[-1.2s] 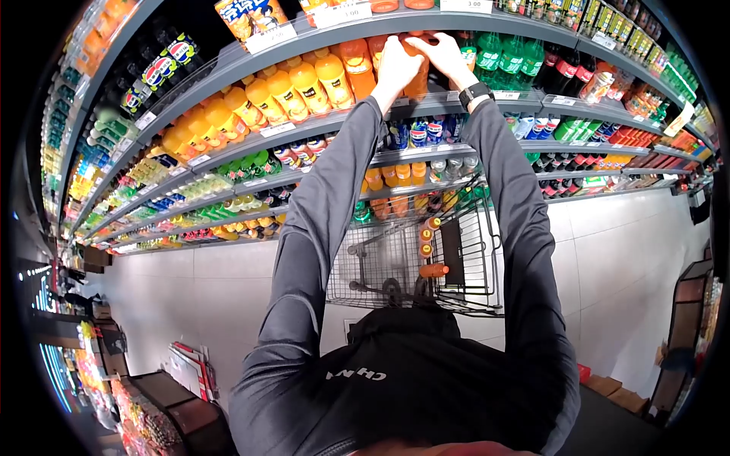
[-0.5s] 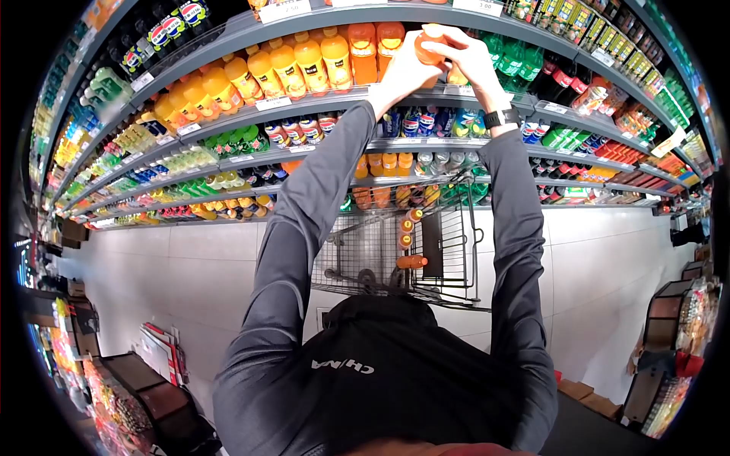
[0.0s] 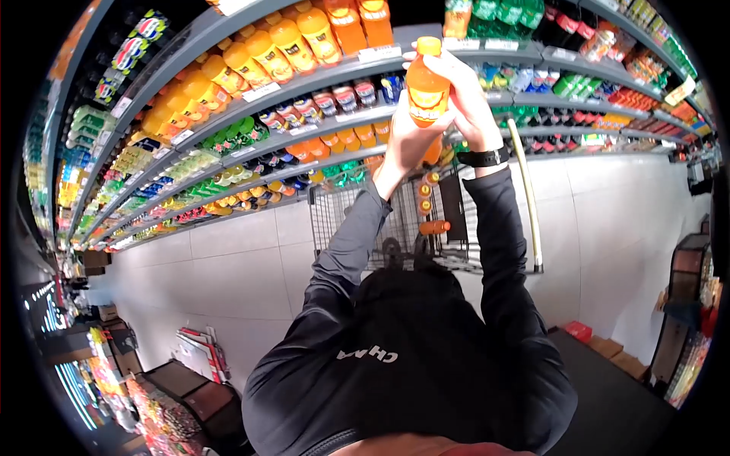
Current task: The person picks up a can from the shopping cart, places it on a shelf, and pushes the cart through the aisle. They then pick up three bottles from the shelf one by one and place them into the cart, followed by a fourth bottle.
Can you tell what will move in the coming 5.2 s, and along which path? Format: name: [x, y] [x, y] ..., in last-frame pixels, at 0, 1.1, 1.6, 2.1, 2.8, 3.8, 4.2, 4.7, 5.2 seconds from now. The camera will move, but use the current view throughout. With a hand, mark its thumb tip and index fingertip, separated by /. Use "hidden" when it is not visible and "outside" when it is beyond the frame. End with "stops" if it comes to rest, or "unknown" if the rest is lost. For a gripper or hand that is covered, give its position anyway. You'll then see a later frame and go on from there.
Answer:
orange drink bottle with orange cap: [428, 84] [431, 235] [417, 251] [428, 242] [432, 238] [430, 222] [426, 234] stops
left hand: [453, 115]/[433, 87] [429, 249]/[424, 229] [423, 254]/[419, 240] [432, 244]/[431, 232] [430, 236]/[426, 231] [432, 236]/[428, 232] [412, 255]/[413, 255] [360, 254]/[363, 255] [409, 270]/[410, 269]
right hand: [433, 62]/[418, 50] [440, 229]/[439, 226] [419, 245]/[423, 236] [430, 235]/[437, 228] [442, 232]/[444, 222] [442, 225]/[438, 224] [439, 243]/[434, 241] [435, 259]/[429, 254] [450, 296]/[445, 294]

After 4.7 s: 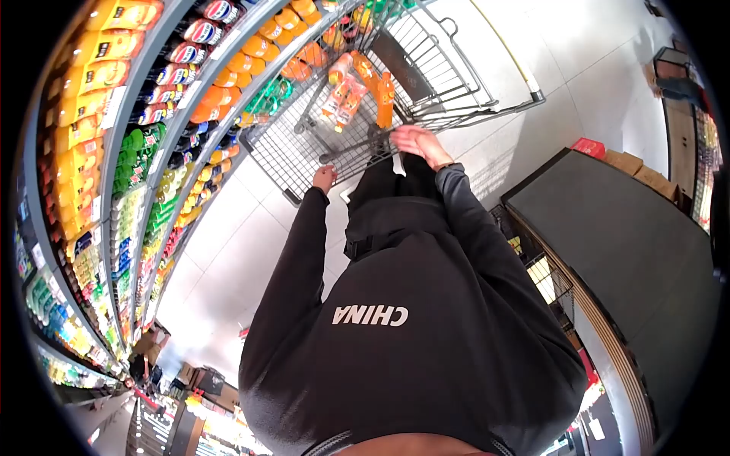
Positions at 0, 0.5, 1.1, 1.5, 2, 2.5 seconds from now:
left hand: [330, 166]/[334, 165] [387, 156]/[388, 155] [462, 166]/[462, 166] [503, 140]/[501, 142] [544, 107]/[542, 109] [510, 106]/[509, 107]
right hand: [409, 131]/[399, 129] [448, 162]/[440, 161] [511, 234]/[508, 231] [506, 216]/[503, 219] [571, 163]/[566, 161] [584, 113]/[580, 116]

